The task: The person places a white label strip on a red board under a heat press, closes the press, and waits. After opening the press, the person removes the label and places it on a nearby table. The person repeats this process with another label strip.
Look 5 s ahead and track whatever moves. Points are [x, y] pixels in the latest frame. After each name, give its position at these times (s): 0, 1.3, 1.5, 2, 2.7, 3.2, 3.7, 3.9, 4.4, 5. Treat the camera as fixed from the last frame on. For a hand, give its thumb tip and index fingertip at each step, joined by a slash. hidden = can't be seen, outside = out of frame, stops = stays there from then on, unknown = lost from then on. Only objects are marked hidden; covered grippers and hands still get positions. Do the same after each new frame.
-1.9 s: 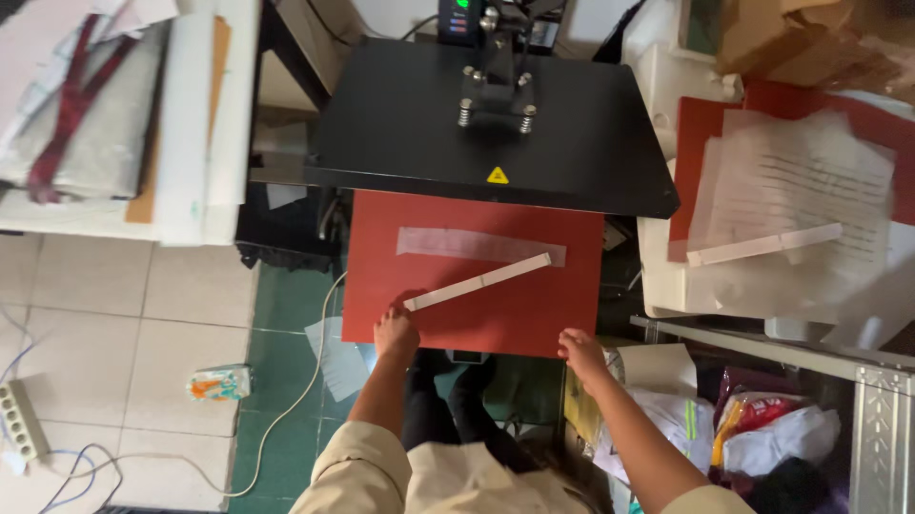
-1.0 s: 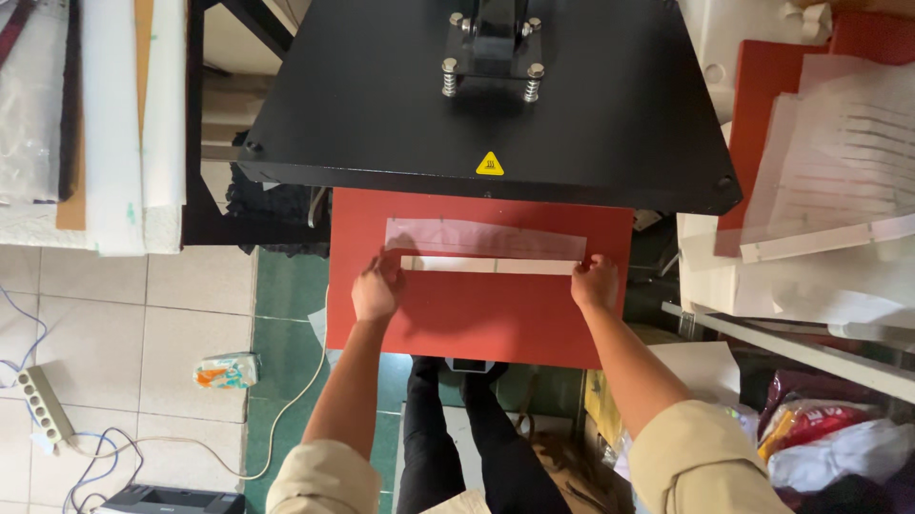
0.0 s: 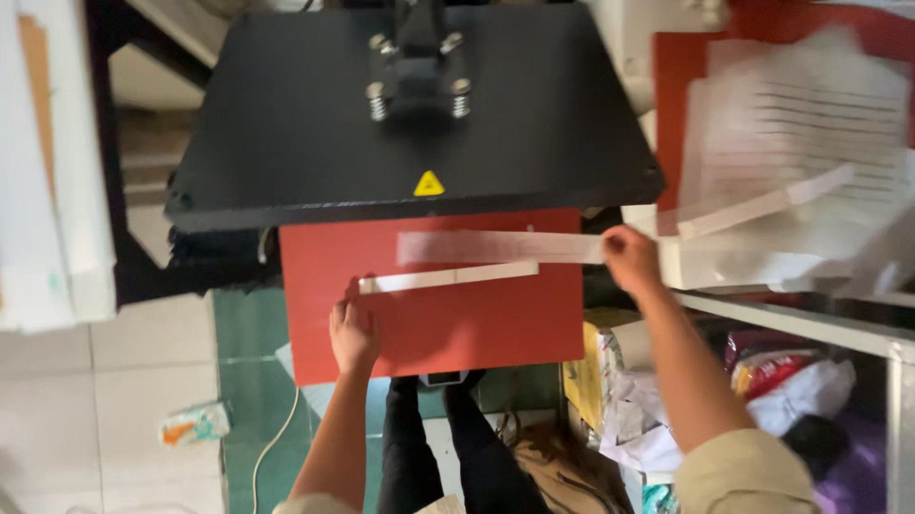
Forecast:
white label strip: [450, 276] [486, 254] [658, 201] [742, 171] stops
left hand: [373, 306]/[357, 283] [374, 331]/[372, 330] [376, 338]/[376, 333] [409, 342]/[408, 335] [3, 335]/outside outside outside outside outside outside
right hand: [600, 238]/[601, 230] [558, 251]/[562, 248] [747, 202]/[753, 196] [675, 244]/[662, 256] [434, 294]/[441, 294] [265, 323]/[283, 308] outside outside outside outside

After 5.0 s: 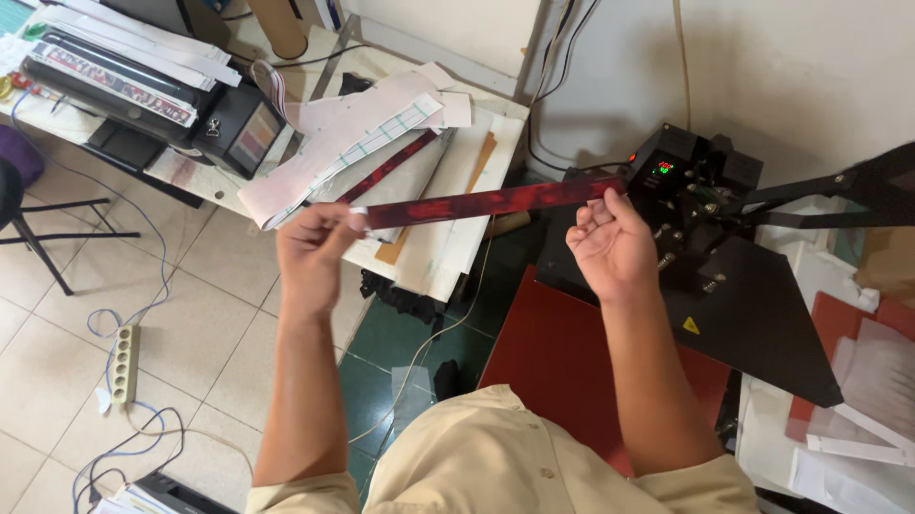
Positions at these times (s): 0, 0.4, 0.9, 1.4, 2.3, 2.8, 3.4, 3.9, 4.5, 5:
dark red printed wristband: [489, 203] [459, 202] [421, 198] [427, 159] [379, 166] stops
long translucent protective strip: hidden hidden hidden hidden hidden hidden [547, 432] [640, 447] [689, 438] [697, 430]
left hand: [356, 222]/[356, 217] [291, 219]/[291, 214] [292, 192]/[294, 193] [397, 101]/[403, 100] [364, 241]/[361, 235] [418, 290]/[421, 281] [519, 471]/[532, 467] [442, 417]/[450, 410] [512, 362]/[511, 348] [529, 351]/[532, 344]
right hand: [614, 191]/[612, 201] [588, 197]/[598, 202] [555, 180]/[546, 178] [517, 385]/[515, 392] [543, 408]/[541, 413] [556, 417]/[551, 414] [552, 365]/[516, 369] [751, 442]/[735, 409] [821, 487]/[815, 473] [820, 484]/[821, 477]

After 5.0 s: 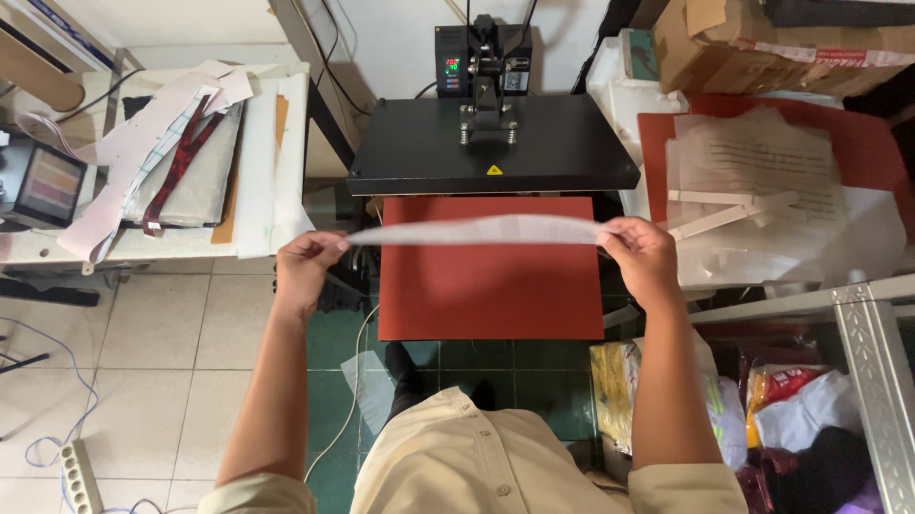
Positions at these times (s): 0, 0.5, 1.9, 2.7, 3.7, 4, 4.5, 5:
long translucent protective strip: [475, 230] [479, 242] [483, 259] [488, 261] [485, 254] stops
left hand: [342, 245]/[341, 237] [364, 247]/[367, 236] [423, 250]/[419, 251] [459, 282]/[440, 255] [363, 325]/[356, 310] [292, 351]/[291, 334] [159, 367]/[161, 348] [47, 297]/[50, 298]
right hand: [602, 232]/[602, 226] [598, 244]/[599, 240] [560, 241]/[566, 244] [518, 269]/[534, 250] [451, 281]/[456, 263] [371, 279]/[360, 275] [242, 291]/[245, 282] [79, 212]/[89, 204]

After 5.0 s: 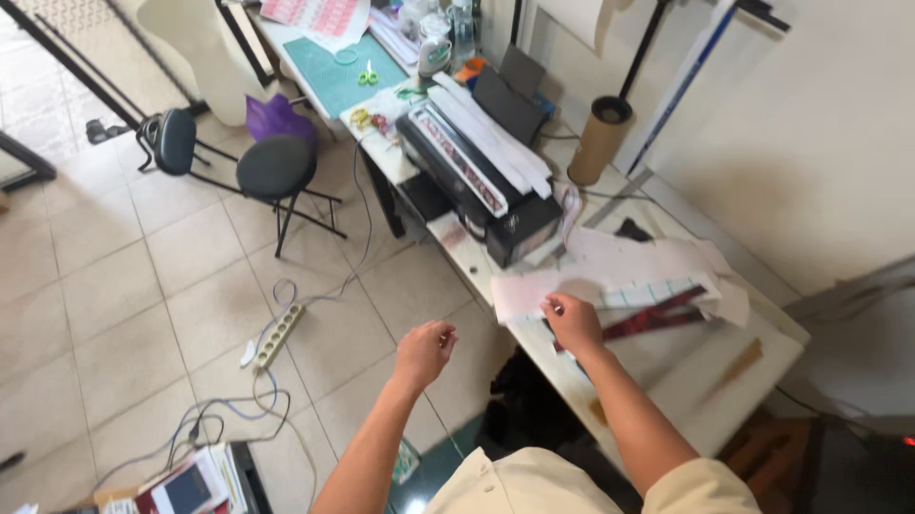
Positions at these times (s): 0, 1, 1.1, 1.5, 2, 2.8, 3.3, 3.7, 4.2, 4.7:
white label strip with green marks: [479, 140] [470, 120] [466, 119] [501, 144] [709, 433] outside [561, 285] [459, 164] [465, 105] [460, 98]
left hand: [453, 329]/[451, 327] [467, 190]/[468, 186] [477, 198]/[484, 192] [545, 214]/[555, 207] [701, 461]/[711, 465] [822, 439]/[808, 438] [512, 216]/[514, 218] [415, 123]/[411, 127] [448, 89]/[442, 85] [475, 137]/[480, 131]
right hand: [536, 297]/[542, 290] [530, 192]/[533, 194] [524, 205]/[527, 206] [585, 242]/[586, 239] [631, 462]/[649, 459] outside [605, 393]/[605, 390] [532, 240]/[535, 240] [527, 186]/[543, 192] [530, 181]/[540, 173]

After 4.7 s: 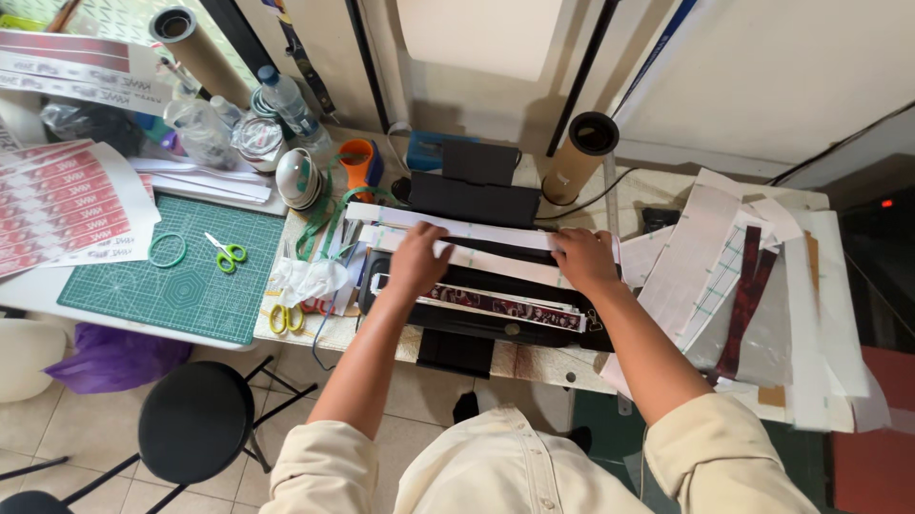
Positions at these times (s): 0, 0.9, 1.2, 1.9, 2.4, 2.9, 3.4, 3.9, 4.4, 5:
white label strip with green marks: [465, 257] [465, 257] [481, 263] [490, 260] [471, 229] stops
white label strip with green marks: hidden hidden hidden hidden [469, 258] [469, 258] [469, 258] [475, 260] [562, 262] outside
left hand: [451, 246]/[445, 233] [480, 247]/[477, 240] [489, 246]/[478, 239] [490, 280]/[490, 248] [416, 229]/[432, 204] [416, 221]/[425, 214] [513, 297]/[513, 264] [538, 299]/[543, 270] [578, 256]/[576, 247] [875, 368]/[877, 368]
right hand: [549, 250]/[547, 233] [574, 245]/[572, 228] [585, 279]/[598, 276] [599, 253]/[595, 246] [572, 232]/[574, 230] [540, 289]/[547, 272] [544, 295]/[548, 273] [562, 271]/[569, 264] [641, 251]/[623, 258] [913, 456]/[886, 407]

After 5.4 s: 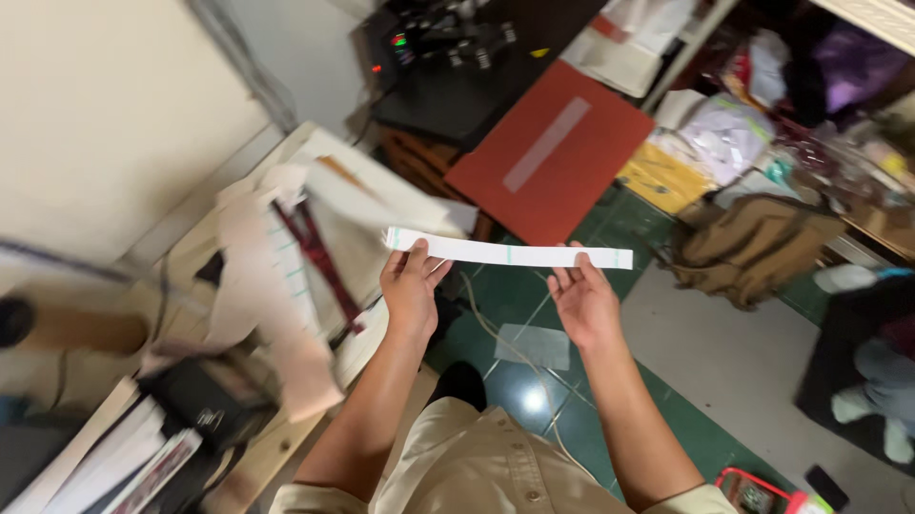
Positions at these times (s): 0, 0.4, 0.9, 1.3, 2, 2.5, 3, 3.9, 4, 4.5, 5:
long translucent protective strip: [546, 144] [546, 144] [546, 144] [546, 144] [546, 144] [546, 144] [546, 144] [546, 144] [546, 144] [513, 131] hidden
white label strip with green marks: [509, 254] [588, 193] [584, 135] [568, 128] [549, 129] [540, 141] [540, 143] [540, 140] [540, 140] [514, 122] hidden
red sliding heat press board: [555, 151] [555, 151] [555, 151] [555, 151] [555, 151] [555, 151] [555, 151] [548, 178] [550, 171] [526, 149] [515, 129]
left hand: [419, 242]/[425, 238] [493, 189]/[492, 184] [517, 172]/[518, 178] [512, 165]/[513, 176] [513, 167]/[506, 178] [532, 175]/[507, 176] [549, 171]/[516, 170] [600, 189]/[597, 187] [595, 189]/[594, 185] [570, 164]/[570, 161] [552, 132]/[552, 131]
right hand: [586, 256]/[574, 245] [669, 212]/[661, 202] [635, 118]/[637, 122] [614, 102]/[616, 106] [571, 96]/[570, 102] [560, 121]/[557, 109] [563, 138]/[554, 122] [572, 165]/[556, 150] [568, 167]/[552, 153] [560, 147]/[548, 141] [561, 130]/[551, 122]

